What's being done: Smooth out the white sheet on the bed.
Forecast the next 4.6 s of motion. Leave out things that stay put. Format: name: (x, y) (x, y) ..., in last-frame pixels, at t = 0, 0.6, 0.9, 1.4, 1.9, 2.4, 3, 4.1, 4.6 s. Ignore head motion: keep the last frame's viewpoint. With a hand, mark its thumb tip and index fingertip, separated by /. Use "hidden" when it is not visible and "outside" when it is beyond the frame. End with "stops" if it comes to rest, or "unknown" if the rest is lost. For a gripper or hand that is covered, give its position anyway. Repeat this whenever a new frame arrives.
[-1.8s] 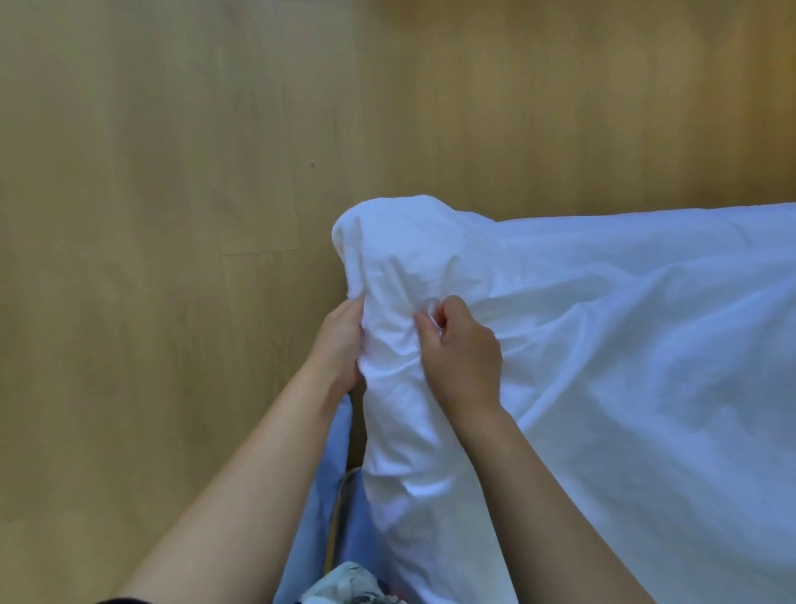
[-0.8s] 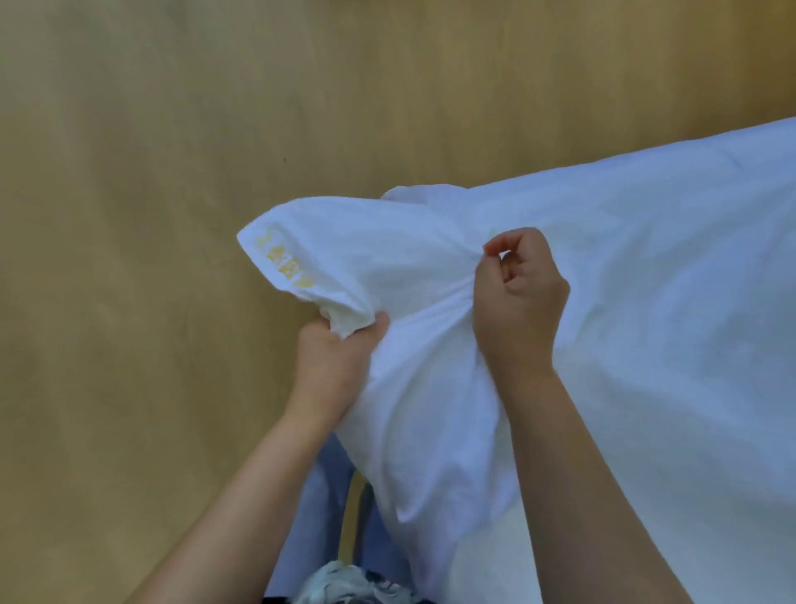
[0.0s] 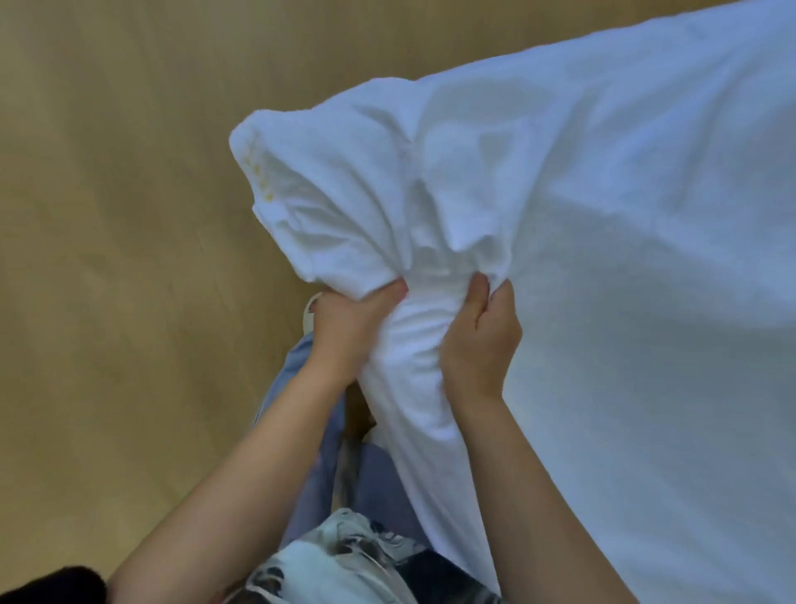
white bed sheet: (597, 286) (575, 287) (569, 311) (595, 403) (573, 361) (585, 394) (577, 423) (707, 460) outside
left hand: (415, 277)/(385, 269) (307, 295)/(323, 330) (358, 316)/(373, 335) (380, 399)/(382, 440) (428, 393)/(433, 399) (458, 408)/(398, 401) (452, 420)/(395, 402) (551, 460)/(571, 416) (544, 183)/(550, 153)
right hand: (479, 273)/(467, 297) (371, 355)/(417, 293) (406, 329)/(402, 310) (425, 389)/(450, 405) (441, 441)/(454, 420) (472, 477)/(498, 463) (469, 461)/(478, 472) (571, 514)/(590, 479) (587, 190)/(612, 205)

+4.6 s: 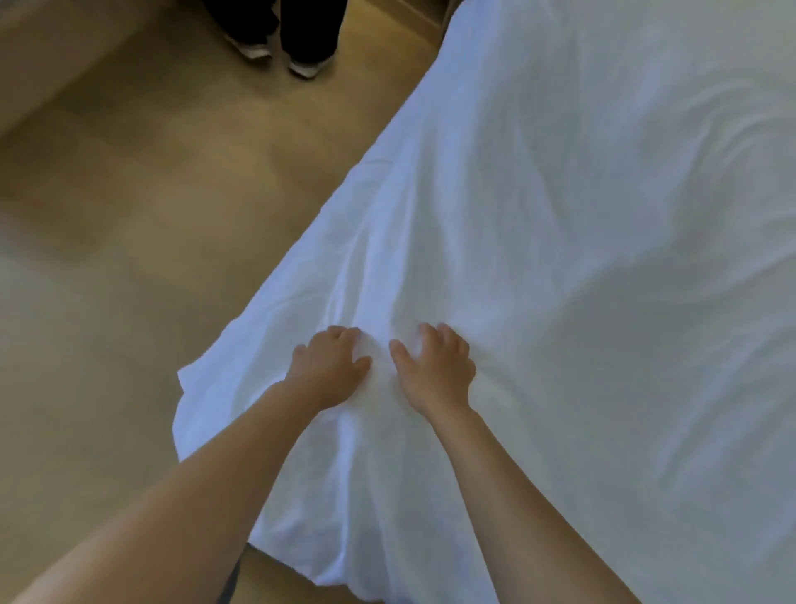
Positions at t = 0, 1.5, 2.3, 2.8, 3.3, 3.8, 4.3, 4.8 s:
white bed sheet: (560, 299) (553, 236) (544, 259) (558, 212) (523, 195) (505, 128) (515, 72) (533, 28)
left hand: (367, 351)/(357, 321) (453, 226)/(415, 204) (437, 226)/(435, 239) (393, 217)/(398, 211) (355, 148)/(360, 152) (360, 137)/(365, 135) (435, 64)/(415, 76) outside
right hand: (395, 338)/(421, 321) (457, 252)/(486, 263) (460, 250)/(458, 263) (460, 199)/(455, 208) (414, 184)/(437, 205) (402, 151)/(418, 167) (446, 81)/(444, 91) (445, 51)/(463, 48)

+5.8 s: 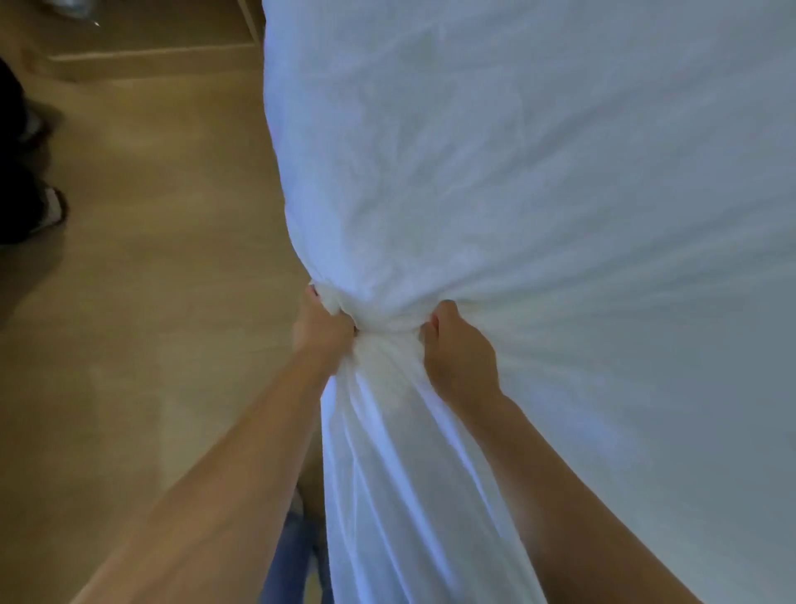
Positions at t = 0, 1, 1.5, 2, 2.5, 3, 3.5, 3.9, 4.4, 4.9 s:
white bed sheet: (547, 274) outside outside outside outside outside outside (656, 325) (683, 598) outside
left hand: (351, 317)/(327, 289) outside outside outside outside outside (508, 46)/(521, 37) (559, 386)/(593, 354) outside outside
right hand: (436, 318)/(437, 326) (326, 19)/outside outside outside outside outside (529, 47)/(570, 62) (614, 400)/(668, 418) outside outside

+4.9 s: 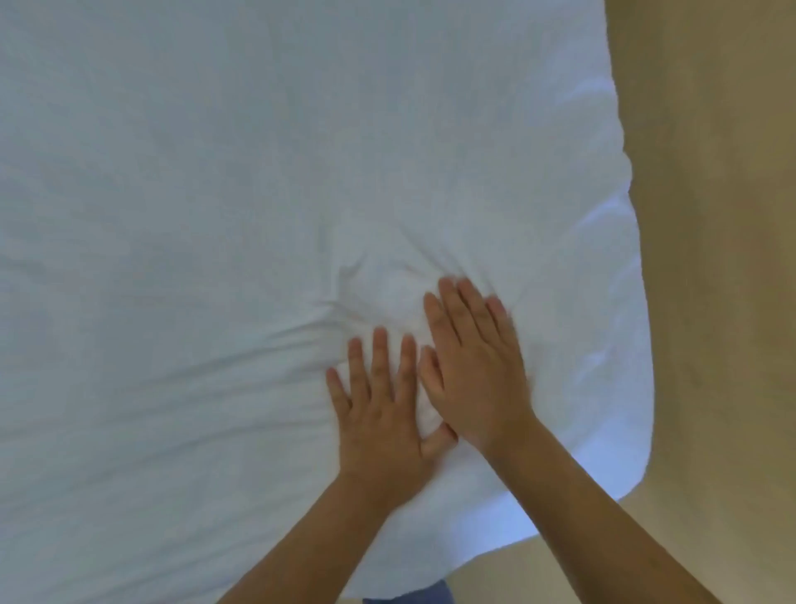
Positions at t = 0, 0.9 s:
white bed sheet: (305, 268) (264, 281)
left hand: (451, 407)/(399, 335) (493, 552)/(468, 493)
right hand: (430, 335)/(436, 288) (537, 434)/(586, 380)

